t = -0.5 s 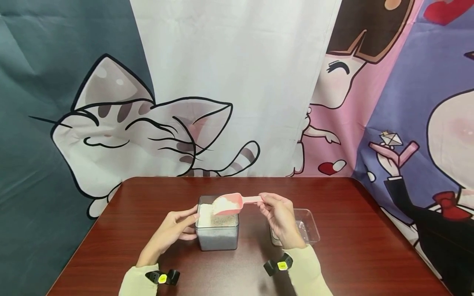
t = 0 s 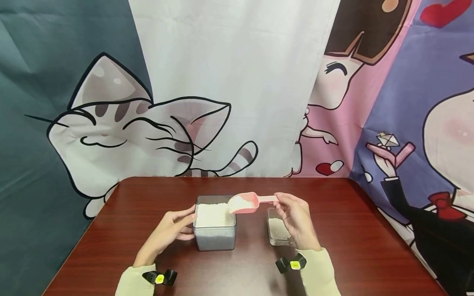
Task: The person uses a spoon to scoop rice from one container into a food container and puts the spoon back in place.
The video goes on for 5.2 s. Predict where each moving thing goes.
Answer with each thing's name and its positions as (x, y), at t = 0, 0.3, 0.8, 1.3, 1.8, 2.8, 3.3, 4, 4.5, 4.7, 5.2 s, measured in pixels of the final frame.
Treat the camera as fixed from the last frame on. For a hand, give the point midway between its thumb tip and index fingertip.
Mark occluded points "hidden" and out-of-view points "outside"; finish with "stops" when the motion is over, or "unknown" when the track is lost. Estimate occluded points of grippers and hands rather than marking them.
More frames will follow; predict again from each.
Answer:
pink plastic scoop: (253, 201) (261, 201) (284, 201) (300, 208) (301, 212) (293, 203) (271, 198) (233, 203) (226, 208) (227, 206) (221, 209)
right hand: (276, 195) (285, 195) (310, 195) (324, 200) (322, 203) (318, 193) (296, 189) (253, 190) (238, 194) (237, 192) (232, 196)

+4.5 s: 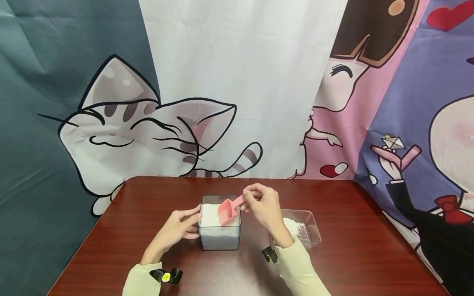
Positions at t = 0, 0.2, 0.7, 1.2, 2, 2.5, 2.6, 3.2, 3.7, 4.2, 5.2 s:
pink plastic scoop: (232, 208) (233, 205) (226, 209) (224, 211) (228, 208) (230, 207) (230, 206) (236, 206) (243, 204) (257, 202) (303, 208)
right hand: (243, 194) (242, 192) (238, 196) (237, 199) (249, 200) (252, 201) (252, 201) (258, 200) (267, 197) (281, 196) (328, 201)

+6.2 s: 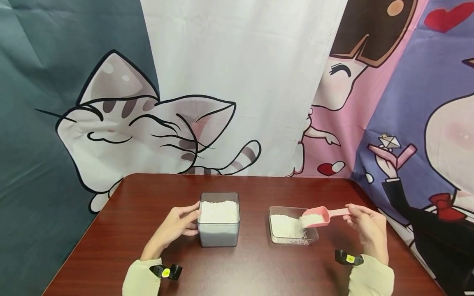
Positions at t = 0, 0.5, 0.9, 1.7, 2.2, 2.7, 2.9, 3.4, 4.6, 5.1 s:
pink plastic scoop: (324, 215) (319, 213) (313, 213) (295, 198) (266, 195) (238, 199) (235, 202) (230, 205) (225, 208) (225, 208)
right hand: (349, 206) (340, 200) (334, 199) (321, 191) (291, 187) (258, 184) (248, 185) (238, 189) (240, 197) (247, 199)

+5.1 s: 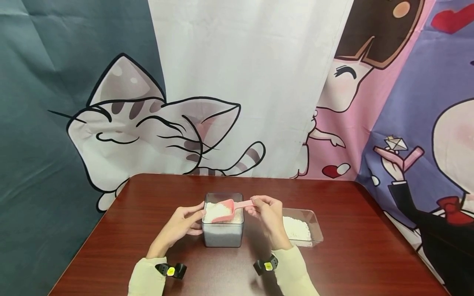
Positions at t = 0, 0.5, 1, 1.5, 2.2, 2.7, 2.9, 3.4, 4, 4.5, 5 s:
pink plastic scoop: (229, 208) (232, 206) (238, 204) (243, 202) (275, 201) (302, 202) (310, 205) (314, 211) (311, 214) stops
right hand: (251, 199) (254, 200) (260, 197) (267, 195) (300, 195) (328, 197) (336, 200) (339, 204) (335, 205) (331, 202) (322, 203)

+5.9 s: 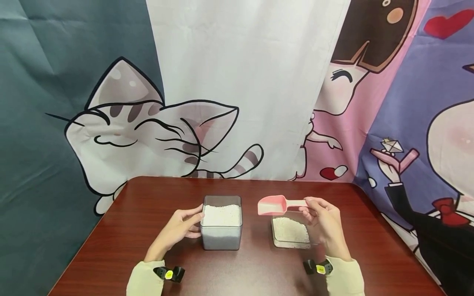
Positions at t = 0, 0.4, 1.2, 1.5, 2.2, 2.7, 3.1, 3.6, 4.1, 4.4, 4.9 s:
pink plastic scoop: (281, 205) (270, 205) (238, 205) (235, 209) (227, 213) (224, 213) (225, 212) (228, 209) (237, 205) (244, 204) (265, 203)
right hand: (306, 200) (295, 199) (256, 193) (246, 196) (238, 203) (244, 203) (247, 204) (250, 204) (260, 200) (268, 199) (290, 198)

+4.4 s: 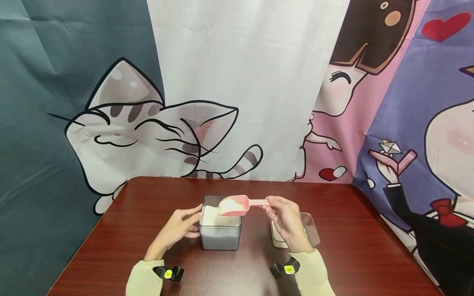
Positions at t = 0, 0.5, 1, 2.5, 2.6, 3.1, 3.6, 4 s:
pink plastic scoop: (243, 204) (264, 203) (293, 202) (312, 215) (312, 215) (313, 215) (311, 215) (307, 213)
right hand: (267, 199) (289, 198) (318, 198) (336, 208) (336, 208) (336, 207) (334, 206) (329, 203)

